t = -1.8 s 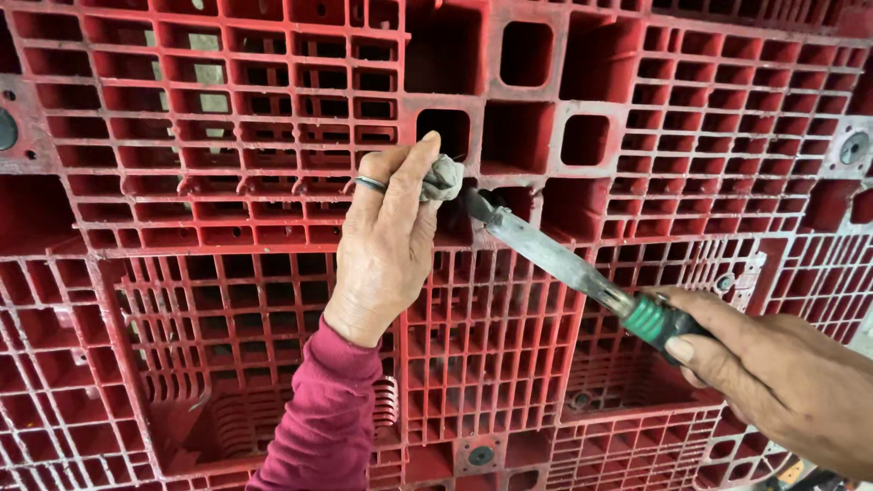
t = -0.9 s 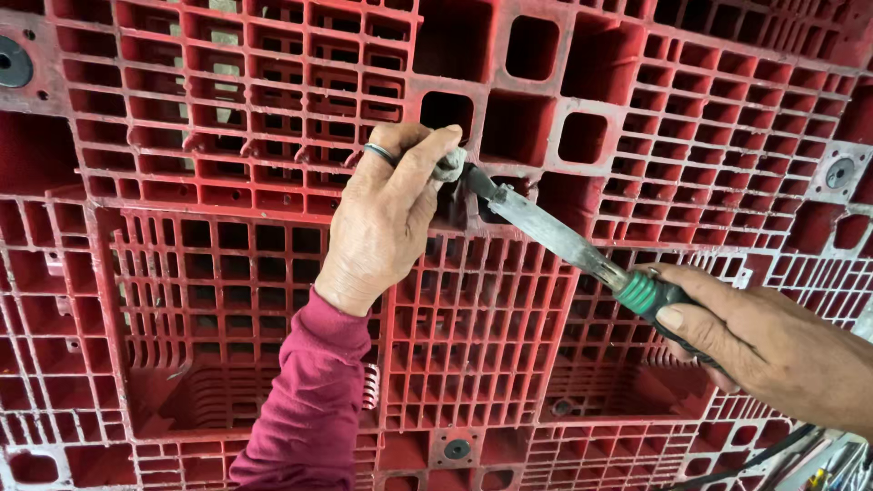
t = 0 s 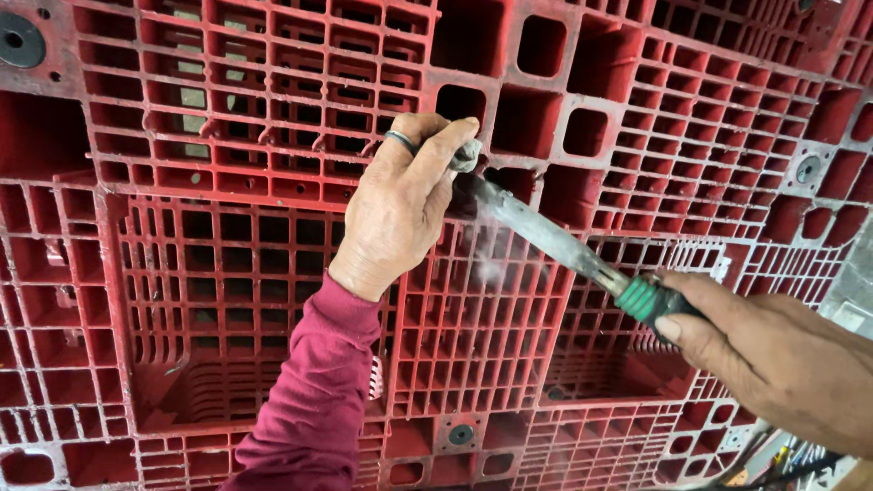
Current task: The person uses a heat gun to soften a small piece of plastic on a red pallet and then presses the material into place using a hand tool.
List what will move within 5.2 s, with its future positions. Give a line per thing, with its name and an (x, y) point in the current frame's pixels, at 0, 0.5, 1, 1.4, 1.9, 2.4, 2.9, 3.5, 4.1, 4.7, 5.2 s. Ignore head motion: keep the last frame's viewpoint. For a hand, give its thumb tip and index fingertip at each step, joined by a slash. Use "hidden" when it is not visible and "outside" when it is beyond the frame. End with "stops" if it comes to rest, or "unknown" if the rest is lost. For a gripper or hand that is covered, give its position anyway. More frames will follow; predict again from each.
soldering iron with green and black handle: (595, 269) (602, 252) (626, 286) (604, 266) (601, 251) (610, 246) (614, 248) (632, 292) (564, 309) (587, 279) (591, 276)
small crumpled grey rag: (465, 155) (465, 155) (467, 161) (469, 168) (481, 166) (482, 166) (481, 167) (491, 163) (393, 189) (437, 190) (438, 188)
left hand: (444, 169)/(470, 119) (443, 169)/(468, 121) (447, 176)/(467, 123) (451, 172)/(451, 144) (451, 187)/(466, 152) (450, 188)/(469, 154) (451, 187)/(469, 153) (491, 182)/(481, 156) (393, 203)/(356, 168) (433, 198)/(418, 168) (434, 200)/(422, 171)
right hand: (668, 326)/(662, 311) (677, 309)/(668, 303) (700, 349)/(690, 333) (676, 330)/(675, 318) (678, 329)/(673, 281) (686, 307)/(679, 269) (686, 314)/(679, 269) (662, 372)/(637, 344) (608, 373)/(593, 336) (645, 356)/(637, 323) (647, 348)/(646, 340)

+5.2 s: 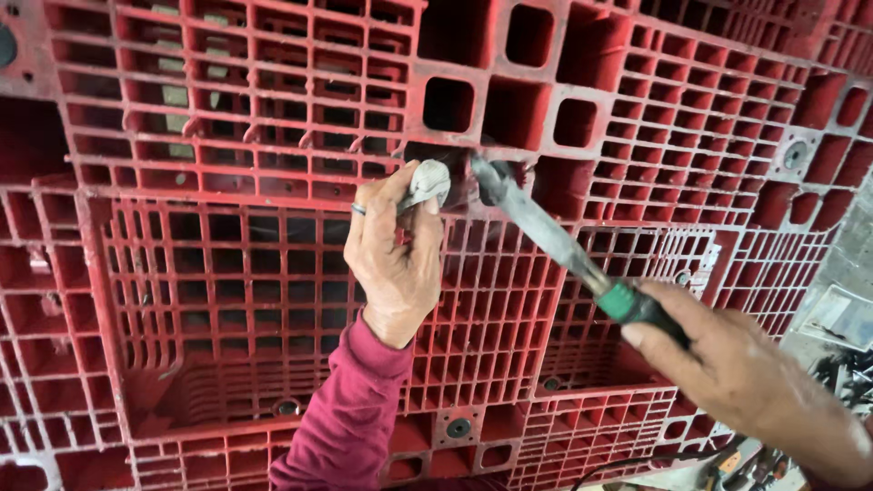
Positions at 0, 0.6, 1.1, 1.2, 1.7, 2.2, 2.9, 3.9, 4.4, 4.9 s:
soldering iron with green and black handle: (584, 269) (640, 250) (641, 235) (644, 235) (643, 231) (634, 238) (624, 288) (615, 273) (634, 256) (632, 264)
small crumpled grey rag: (428, 184) (493, 204) (495, 204) (496, 207) (496, 209) (497, 216) (496, 197) (504, 195) (511, 175) (503, 174)
left hand: (425, 196)/(412, 168) (479, 215)/(490, 186) (474, 219)/(494, 187) (474, 220)/(495, 189) (474, 225)/(495, 194) (476, 228)/(495, 207) (483, 206)/(494, 182) (489, 208)/(503, 176) (501, 193)/(505, 163) (494, 191)/(496, 160)
right hand: (641, 338)/(640, 330) (695, 302)/(681, 261) (700, 274)/(691, 246) (703, 270)/(696, 245) (704, 266)/(699, 245) (696, 280)/(690, 269) (640, 365)/(668, 314) (636, 343)/(660, 284) (664, 331)/(677, 272) (668, 346)/(677, 272)

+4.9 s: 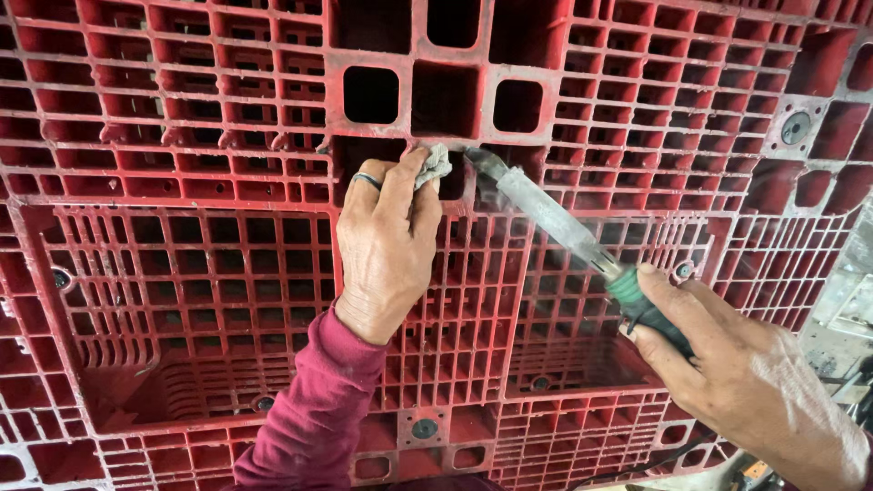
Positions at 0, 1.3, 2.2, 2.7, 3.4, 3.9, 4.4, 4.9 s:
soldering iron with green and black handle: (596, 258) (675, 267) (566, 296) (561, 282) (566, 283) (565, 301) (578, 271) (585, 268)
small crumpled grey rag: (434, 165) (460, 166) (419, 176) (441, 196) (433, 193) stops
left hand: (426, 184)/(423, 151) (460, 174)/(445, 166) (412, 190)/(421, 160) (433, 214)/(438, 185) (418, 215)/(421, 185) stops
right hand: (634, 348)/(644, 266) (710, 363)/(729, 302) (624, 365)/(597, 320) (625, 324)/(579, 304) (630, 338)/(587, 311) (611, 375)/(594, 317) (604, 347)/(612, 277) (612, 347)/(617, 277)

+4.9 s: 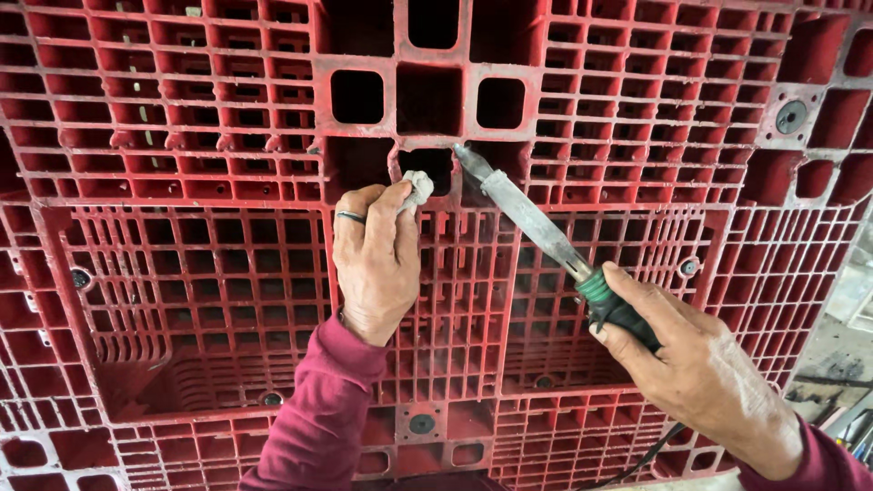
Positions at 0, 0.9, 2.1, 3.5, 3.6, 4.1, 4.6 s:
soldering iron with green and black handle: (572, 261) (573, 270) (557, 264) (548, 316) (556, 322) (580, 301) (607, 286)
small crumpled grey rag: (416, 188) (409, 189) (383, 203) (449, 138) (446, 140) (461, 208) (465, 219)
left hand: (406, 207)/(402, 183) (397, 208)/(393, 183) (371, 215)/(369, 182) (441, 134)/(446, 108) (434, 135)/(444, 110) (470, 218)/(459, 187) (475, 230)/(463, 201)
right hand: (599, 340)/(603, 269) (658, 317)/(628, 344) (588, 344)/(591, 279) (601, 387)/(574, 350) (605, 398)/(585, 360) (635, 373)/(604, 338) (668, 350)/(649, 350)

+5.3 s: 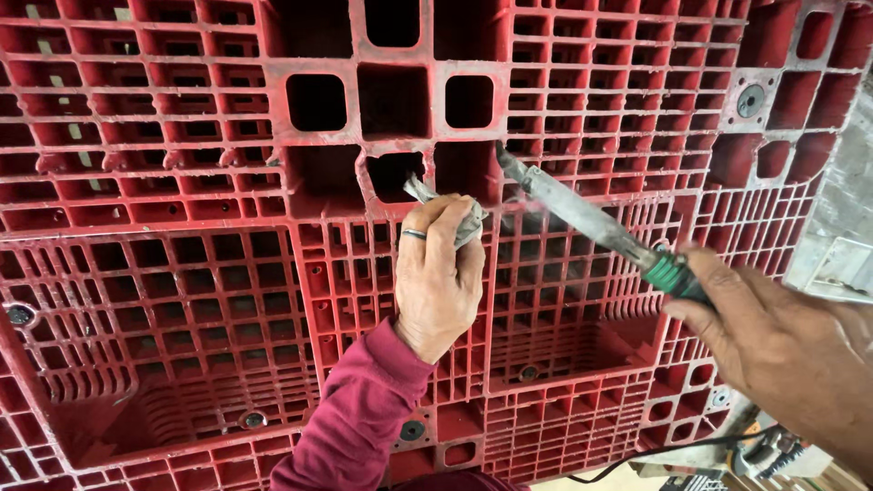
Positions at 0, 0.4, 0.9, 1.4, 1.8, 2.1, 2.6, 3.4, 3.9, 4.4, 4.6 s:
soldering iron with green and black handle: (637, 252) (642, 240) (645, 238) (639, 230) (647, 223) (646, 224) (643, 225) (647, 225) stops
small crumpled grey rag: (464, 220) (464, 219) (470, 213) (479, 178) (478, 178) stops
left hand: (468, 232)/(465, 199) (468, 230)/(463, 195) (468, 222)/(465, 186) (474, 194)/(472, 154) stops
right hand: (673, 319)/(691, 257) (686, 290)/(698, 238) (691, 293)/(711, 235) (697, 291)/(713, 227) (703, 281)/(712, 211) (698, 282)/(714, 209) (700, 293)/(716, 217) (697, 291)/(716, 220) (699, 276)/(720, 210) stops

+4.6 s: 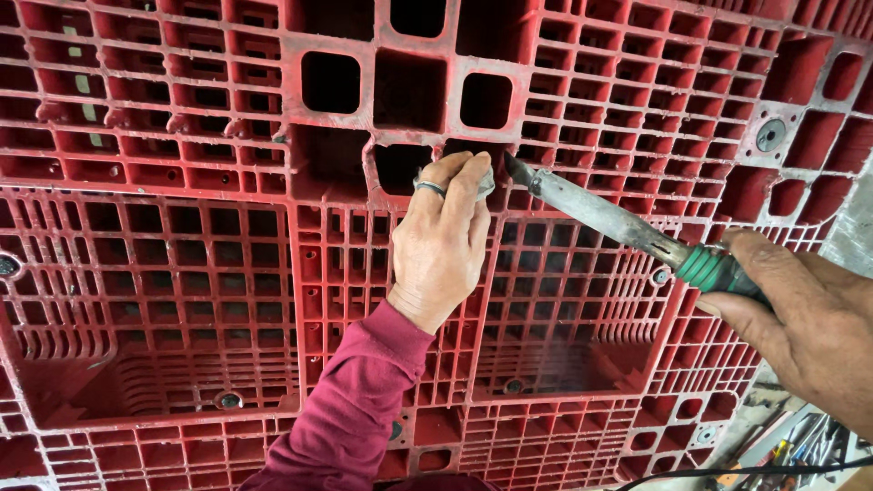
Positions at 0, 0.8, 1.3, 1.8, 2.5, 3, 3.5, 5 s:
soldering iron with green and black handle: (659, 245) (660, 245) (709, 269) (661, 249) (656, 222) (680, 252) (600, 322) (582, 300)
left hand: (480, 197)/(483, 157) (480, 197)/(482, 153) (474, 189)/(472, 149) (474, 193)/(471, 150) (475, 194)/(472, 151) (474, 195)/(477, 151) (465, 190)/(463, 149) (482, 189)/(484, 157)
right hand: (705, 299)/(731, 247) (701, 300)/(726, 244) (757, 336)/(760, 307) (708, 301)/(719, 255) (710, 272)/(744, 223) (730, 315)/(735, 294) (619, 402)/(588, 365) (598, 378)/(616, 331)

